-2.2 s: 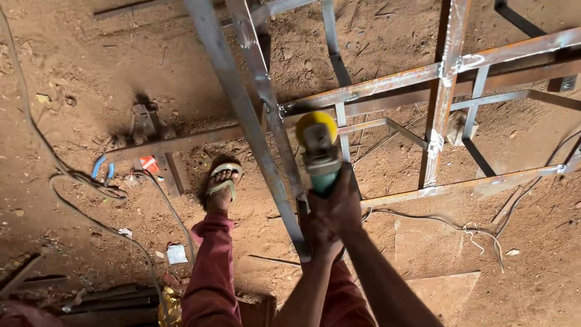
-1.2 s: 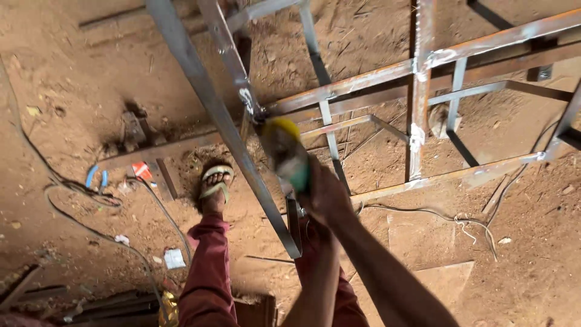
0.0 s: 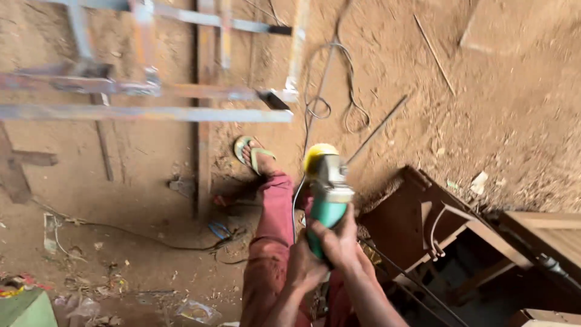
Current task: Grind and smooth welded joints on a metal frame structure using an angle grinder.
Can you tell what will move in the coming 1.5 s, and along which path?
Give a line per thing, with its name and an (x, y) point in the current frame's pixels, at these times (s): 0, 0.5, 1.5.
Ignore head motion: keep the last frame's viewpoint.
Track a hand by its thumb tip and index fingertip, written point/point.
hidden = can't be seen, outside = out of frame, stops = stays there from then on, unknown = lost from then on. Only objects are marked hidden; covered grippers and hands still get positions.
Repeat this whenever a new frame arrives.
green angle grinder with yellow disc: (329, 193) (278, 142) (311, 157)
left hand: (336, 250)/(318, 225) (293, 177)/(293, 164) (319, 197)/(304, 183)
right hand: (313, 219)/(336, 192) (291, 169)/(303, 140) (300, 178)/(315, 158)

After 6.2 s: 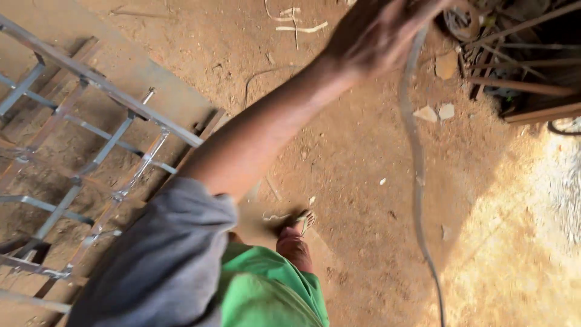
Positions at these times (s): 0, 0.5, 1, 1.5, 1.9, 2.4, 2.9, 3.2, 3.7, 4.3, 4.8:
green angle grinder with yellow disc: hidden hidden outside outside outside outside (59, 16) (63, 26) (61, 24) outside outside
black grinder power cord: (418, 177) (410, 124) (347, 83) (173, 51) stops
left hand: (394, 22)/outside (241, 247)/(229, 239) (292, 125)/(284, 114) outside outside outside (95, 14)/(85, 29) (92, 27)/(82, 39) (90, 20)/(80, 34) outside outside

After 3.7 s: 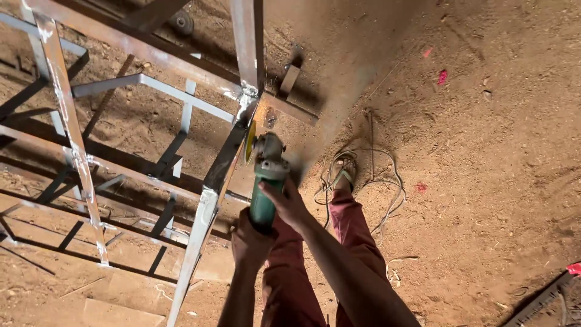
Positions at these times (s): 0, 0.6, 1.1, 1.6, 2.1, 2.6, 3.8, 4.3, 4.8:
green angle grinder with yellow disc: (268, 177) (308, 212) (321, 237) (291, 206) (284, 207) (297, 225) (265, 209) (228, 209) (248, 207)
left hand: (273, 233)/(254, 211) (325, 268)/(303, 248) (358, 299)/(331, 261) (342, 254)/(303, 228) (333, 245)/(298, 225) (348, 266)/(303, 246) (313, 235)/(287, 212) (281, 227)/(270, 209) (305, 234)/(283, 215)
right hand: (262, 187)/(265, 174) (301, 233)/(300, 214) (310, 272)/(312, 246) (284, 248)/(285, 217) (276, 256)/(274, 222) (285, 266)/(290, 233) (264, 236)/(260, 209) (241, 231)/(224, 205) (252, 232)/(247, 206)

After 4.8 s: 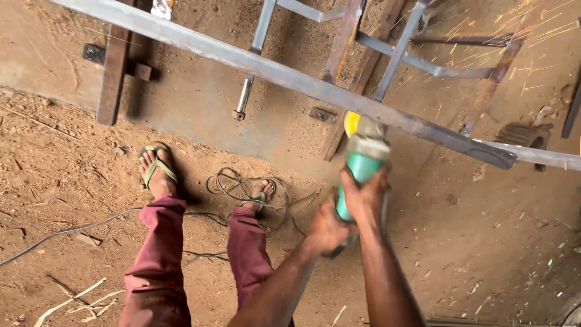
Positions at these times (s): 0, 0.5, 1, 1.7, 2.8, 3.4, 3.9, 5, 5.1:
green angle grinder with yellow disc: (365, 159) (305, 153) (329, 156) (223, 157) (213, 133) (215, 90) (206, 79) (119, 137) (62, 120)
left hand: (359, 226)/(337, 189) (325, 219)/(300, 186) (337, 220)/(311, 181) (248, 219)/(228, 192) (228, 201)/(208, 167) (236, 162)/(213, 140) (220, 161)/(209, 139) (144, 204)/(125, 176) (109, 186)/(82, 163)
right hand: (339, 169)/(372, 159) (290, 174)/(321, 155) (309, 171)/(342, 154) (204, 184)/(241, 157) (189, 156)/(222, 133) (191, 106)/(237, 77) (191, 106)/(230, 84) (100, 164)/(133, 135) (43, 152)/(77, 116)

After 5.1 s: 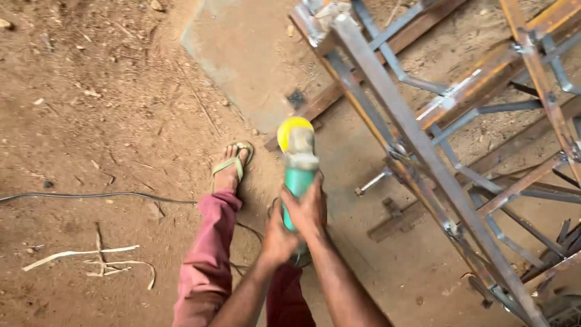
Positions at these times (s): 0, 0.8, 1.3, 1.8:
green angle grinder with yellow disc: (300, 168) (277, 196) (313, 278) outside
left hand: (310, 236)/(286, 200) (245, 171)/(247, 160) outside/(301, 312) outside
right hand: (283, 189)/(313, 172) (247, 210)/(268, 182) (311, 311)/(303, 286) outside

